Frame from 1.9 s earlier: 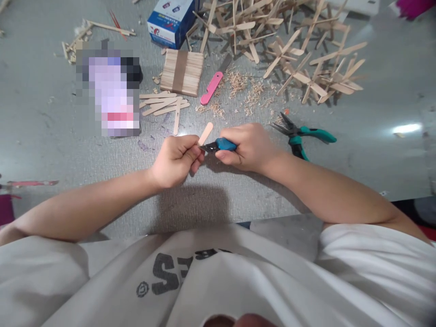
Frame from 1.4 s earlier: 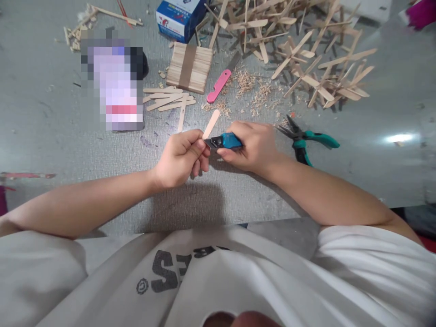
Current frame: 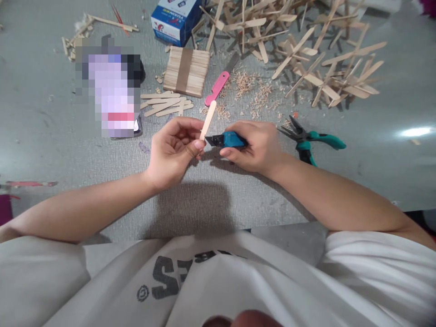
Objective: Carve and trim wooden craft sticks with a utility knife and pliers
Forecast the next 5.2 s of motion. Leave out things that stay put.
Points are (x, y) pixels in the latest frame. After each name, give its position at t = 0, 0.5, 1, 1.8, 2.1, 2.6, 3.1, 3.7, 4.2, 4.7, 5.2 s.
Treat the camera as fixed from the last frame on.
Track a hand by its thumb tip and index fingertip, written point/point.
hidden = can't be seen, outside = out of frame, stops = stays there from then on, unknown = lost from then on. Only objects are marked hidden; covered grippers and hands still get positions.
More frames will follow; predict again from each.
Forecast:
wooden craft stick: (204, 132) (206, 134) (200, 130) (204, 132) (201, 128) (195, 126) (201, 128) (204, 130) (204, 129) (204, 129) (206, 133)
left hand: (220, 141)/(202, 131) (222, 146)/(197, 140) (215, 139)/(192, 131) (215, 143)/(194, 136) (212, 140)/(195, 131) (204, 134)/(193, 122) (206, 139)/(198, 125) (213, 141)/(201, 128) (213, 140)/(200, 126) (212, 140)/(200, 127) (216, 145)/(199, 134)
right hand: (216, 156)/(222, 143) (217, 157)/(230, 150) (211, 153)/(223, 141) (209, 154)/(225, 148) (208, 151)/(219, 139) (220, 150)/(218, 133) (220, 152)/(215, 136) (220, 151)/(226, 146) (219, 149)/(225, 146) (223, 152)/(225, 146) (222, 156)/(228, 148)

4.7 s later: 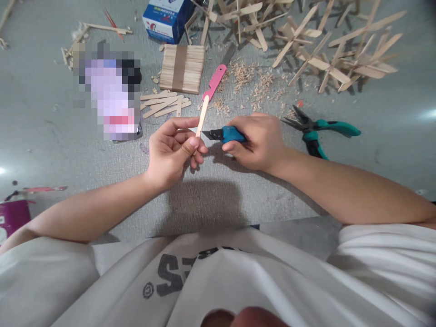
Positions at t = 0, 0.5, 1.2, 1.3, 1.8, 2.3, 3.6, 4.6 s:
wooden craft stick: (200, 126) (202, 131) (207, 139) (208, 133) (204, 132) (206, 132) (203, 132) (211, 154)
blue utility knife: (233, 134) (233, 138) (233, 147) (234, 142) (234, 141) (234, 141) (233, 141) (236, 154)
left hand: (209, 137)/(198, 125) (212, 142)/(196, 132) (205, 153)/(205, 142) (208, 150)/(206, 135) (207, 143)/(201, 134) (207, 145)/(200, 137) (209, 141)/(196, 136) (218, 169)/(199, 157)
right hand: (221, 149)/(226, 142) (221, 153)/(229, 144) (221, 162)/(230, 152) (222, 158)/(230, 148) (223, 155)/(231, 146) (222, 155)/(238, 145) (217, 155)/(229, 145) (228, 170)/(240, 157)

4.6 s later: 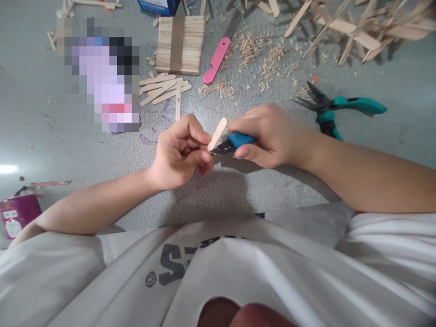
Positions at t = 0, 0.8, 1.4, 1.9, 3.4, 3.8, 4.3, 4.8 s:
wooden craft stick: (214, 141) (206, 125) (205, 120) (200, 116) (201, 114) (202, 114) (204, 114) (206, 116)
blue utility knife: (241, 140) (236, 132) (239, 127) (241, 123) (236, 126) (236, 127) stops
left hand: (222, 156)/(201, 145) (208, 138)/(195, 133) (209, 131)/(197, 126) (206, 125)/(194, 121) (205, 127)/(195, 120) (204, 128)/(196, 120) (202, 132)/(200, 121) (205, 134)/(202, 125)
right hand: (232, 157)/(246, 143) (223, 146)/(226, 133) (223, 148)/(229, 126) (226, 141)/(229, 125) (221, 148)/(217, 121) (223, 149)/(217, 120) (224, 148)/(217, 119) (221, 149)/(221, 119)

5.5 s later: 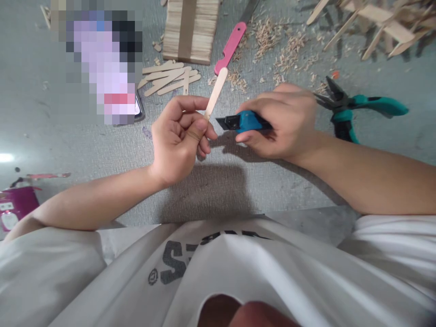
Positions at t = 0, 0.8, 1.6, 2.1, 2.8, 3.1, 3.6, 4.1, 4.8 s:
wooden craft stick: (211, 104) (219, 108) (223, 117) (221, 126) (218, 108) (217, 108) (220, 111) (216, 113) (210, 105)
blue utility knife: (251, 121) (250, 125) (253, 130) (250, 138) (251, 129) (251, 124) (251, 126) (247, 128) (246, 122)
left hand: (212, 118)/(207, 107) (221, 128)/(213, 113) (223, 139)/(213, 125) (222, 144)/(211, 137) (215, 122)/(214, 108) (214, 122)/(216, 111) (219, 125)/(218, 117) (216, 129)/(206, 123) (215, 116)/(204, 114)
right hand: (235, 143)/(230, 117) (232, 149)/(230, 117) (240, 151)/(237, 132) (240, 155)/(248, 143) (242, 146)/(248, 135) (240, 142)/(247, 129) (239, 140)/(253, 132) (236, 142)/(242, 134) (224, 142)/(231, 125)

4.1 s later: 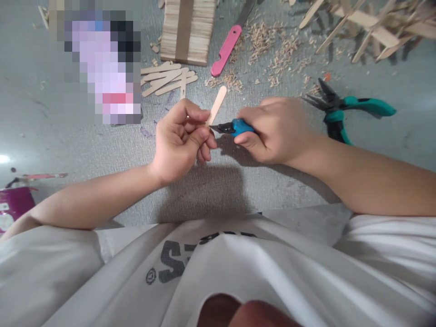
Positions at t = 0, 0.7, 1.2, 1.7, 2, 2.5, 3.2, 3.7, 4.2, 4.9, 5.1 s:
wooden craft stick: (213, 114) (207, 105) (211, 105) (216, 139) (227, 132) (227, 131) (216, 114) (206, 121) (209, 121) (216, 119) (218, 120)
blue utility knife: (243, 128) (242, 122) (244, 122) (276, 66) (273, 74) (265, 82) (316, 109) (310, 131) (298, 127) (291, 126) (296, 127)
left hand: (213, 129)/(203, 123) (211, 116)/(201, 114) (210, 120)/(207, 114) (204, 138)/(214, 141) (212, 132)/(224, 121) (221, 157)/(233, 141) (215, 145)/(223, 123) (212, 137)/(214, 103) (213, 137)/(213, 103) (221, 158)/(223, 128) (217, 166)/(231, 127)
right hand: (232, 142)/(238, 134) (221, 141)/(228, 125) (227, 140)/(232, 126) (262, 88)/(280, 38) (259, 82)/(246, 73) (256, 97)/(243, 81) (257, 120)/(269, 78) (254, 127)/(247, 123) (246, 117)/(240, 112) (246, 121)/(238, 115) (249, 119)/(242, 115)

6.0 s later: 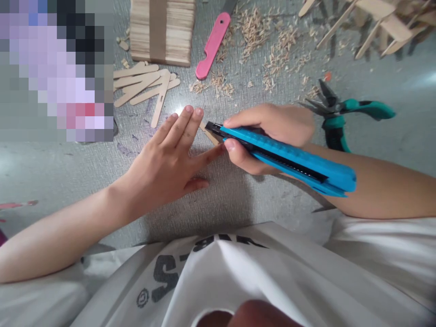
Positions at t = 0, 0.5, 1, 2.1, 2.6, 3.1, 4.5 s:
blue utility knife: (283, 157) (275, 166) (273, 171) (277, 172) (280, 171) (288, 163) (268, 173)
left hand: (204, 183)/(219, 147) (212, 184)/(214, 150) (206, 181)/(221, 141) (204, 178)/(218, 144) (204, 179)/(222, 139) (204, 179)/(224, 139) (204, 178)/(219, 141)
right hand: (223, 142)/(216, 133) (221, 150)/(213, 144) (224, 149)/(213, 142) (216, 144)/(213, 141) (220, 152)/(211, 145) (226, 143)/(227, 137) (219, 149)/(208, 144)

